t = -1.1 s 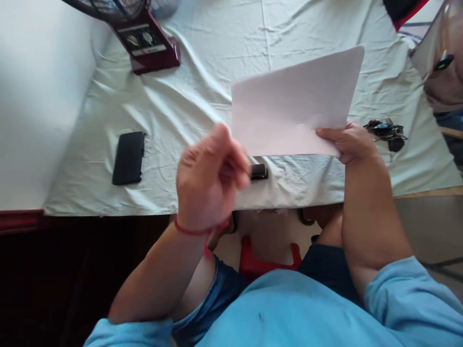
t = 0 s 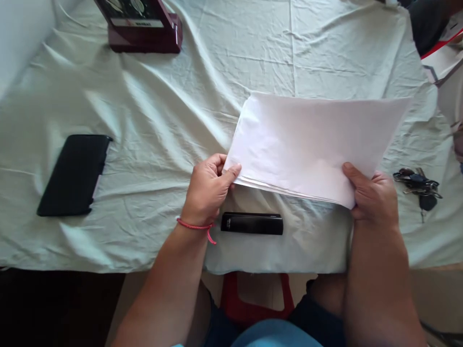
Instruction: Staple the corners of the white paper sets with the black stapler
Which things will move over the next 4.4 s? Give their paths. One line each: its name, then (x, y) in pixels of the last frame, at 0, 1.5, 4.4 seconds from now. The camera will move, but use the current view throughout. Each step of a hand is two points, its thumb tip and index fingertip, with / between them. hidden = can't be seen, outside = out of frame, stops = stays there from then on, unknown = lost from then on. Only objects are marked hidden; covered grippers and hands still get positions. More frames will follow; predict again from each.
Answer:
stack of white paper sheets: (310, 147) (307, 123) (315, 152)
left hand: (254, 161)/(239, 167) (222, 146)/(210, 172) (230, 152)/(222, 165)
right hand: (339, 161)/(344, 161) (348, 161)/(355, 160) (339, 176)/(355, 167)

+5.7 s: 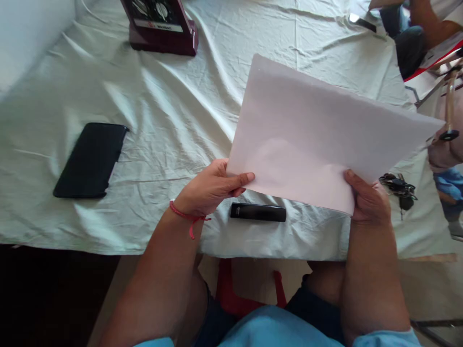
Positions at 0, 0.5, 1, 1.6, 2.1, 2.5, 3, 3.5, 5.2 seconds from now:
stack of white paper sheets: (318, 140) (327, 153) (345, 161) (342, 173) (336, 176) (339, 178) (334, 175) (333, 173) (323, 139)
black stapler: (258, 212) (258, 212) (259, 213) (239, 186) (242, 187) (241, 187) (258, 190) (257, 193) (246, 212)
left hand: (267, 181)/(239, 185) (254, 169)/(248, 173) (251, 215)/(267, 211) (239, 192)/(253, 183) (249, 164)/(245, 166) (242, 161)/(242, 167) (265, 167)/(249, 183) (261, 172)/(253, 184) unknown
right hand: (341, 170)/(348, 165) (344, 181)/(357, 175) (360, 188)/(375, 185) (359, 196)/(370, 190) (353, 197)/(362, 190) (356, 198)/(366, 190) (351, 196)/(360, 189) (351, 195)/(360, 188) (350, 168)/(357, 166)

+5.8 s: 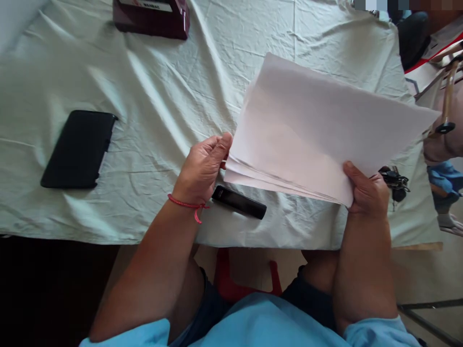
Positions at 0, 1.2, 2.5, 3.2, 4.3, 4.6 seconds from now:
stack of white paper sheets: (318, 133) (318, 151) (320, 154) (324, 111) (332, 137) (336, 142)
left hand: (239, 119)/(228, 150) (241, 144)/(233, 140) (252, 161)/(241, 164) (262, 148)/(246, 179) (245, 158)/(240, 167) (251, 216)/(256, 205)
right hand: (344, 161)/(351, 157) (348, 172)/(366, 168) (322, 175)/(337, 171) (350, 165)/(362, 161) (349, 171)/(359, 167) (352, 174)/(363, 173)

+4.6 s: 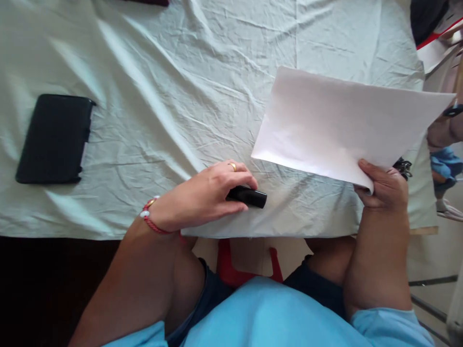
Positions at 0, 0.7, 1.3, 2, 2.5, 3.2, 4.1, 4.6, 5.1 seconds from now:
stack of white paper sheets: (339, 127) (334, 132) (337, 138) (334, 135) (330, 137) (330, 99) (316, 112) stops
black stapler: (241, 196) (232, 166) (230, 163) (230, 166) (232, 170) (208, 181) stops
left hand: (250, 207)/(255, 195) (241, 174)/(242, 163) (238, 170)/(238, 161) (240, 164)/(241, 162) (241, 167)/(238, 169) (242, 149)/(231, 156) (243, 150)/(222, 166) (235, 137)/(218, 152) (238, 136)/(219, 156)
right hand: (354, 162)/(365, 161) (348, 160)/(359, 157) (355, 166)/(365, 162) (348, 163)/(360, 161) (347, 161)/(357, 158) (351, 150)/(360, 144) (350, 144)/(357, 142) stops

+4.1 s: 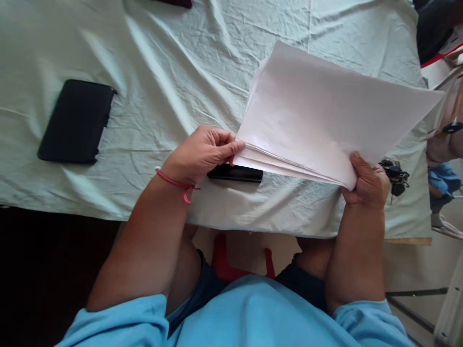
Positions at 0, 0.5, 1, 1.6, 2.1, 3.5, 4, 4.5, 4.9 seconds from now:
stack of white paper sheets: (322, 118) (323, 118) (323, 116) (321, 122) (324, 115) (323, 119) (324, 97) (344, 87) (342, 91)
left hand: (251, 147)/(230, 160) (245, 135)/(227, 147) (248, 133)/(227, 151) (251, 133)/(233, 148) (243, 116)/(223, 142) (256, 118)/(248, 89) (254, 93)/(244, 113) (267, 105)/(255, 133) (279, 141)/(242, 144)
right hand: (352, 151)/(358, 150) (350, 152)/(358, 150) (350, 153)/(357, 150) (351, 154)/(355, 151) (352, 154)/(357, 151) (331, 163)/(354, 155) (341, 157)/(358, 150) (361, 155)/(376, 147) (359, 154)/(371, 149)

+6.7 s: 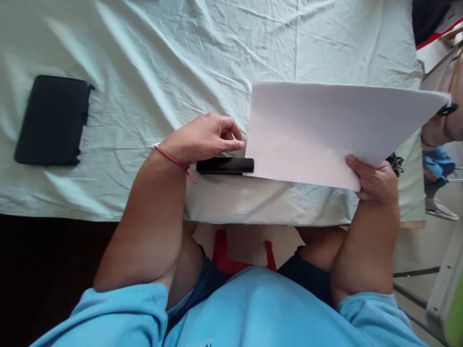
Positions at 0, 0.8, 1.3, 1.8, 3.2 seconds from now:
stack of white paper sheets: (329, 133) (326, 131) (329, 118) (328, 118) (327, 101)
black stapler: (225, 166) (228, 169) (227, 179) stops
left hand: (242, 148)/(239, 147) (249, 169)/(248, 170) (245, 137)/(237, 133) (248, 144)/(239, 147) (246, 115)/(230, 130)
right hand: (344, 156)/(353, 152) (343, 154)/(353, 151) (346, 153)/(355, 147) (345, 150)/(356, 145) (351, 145)/(360, 141)

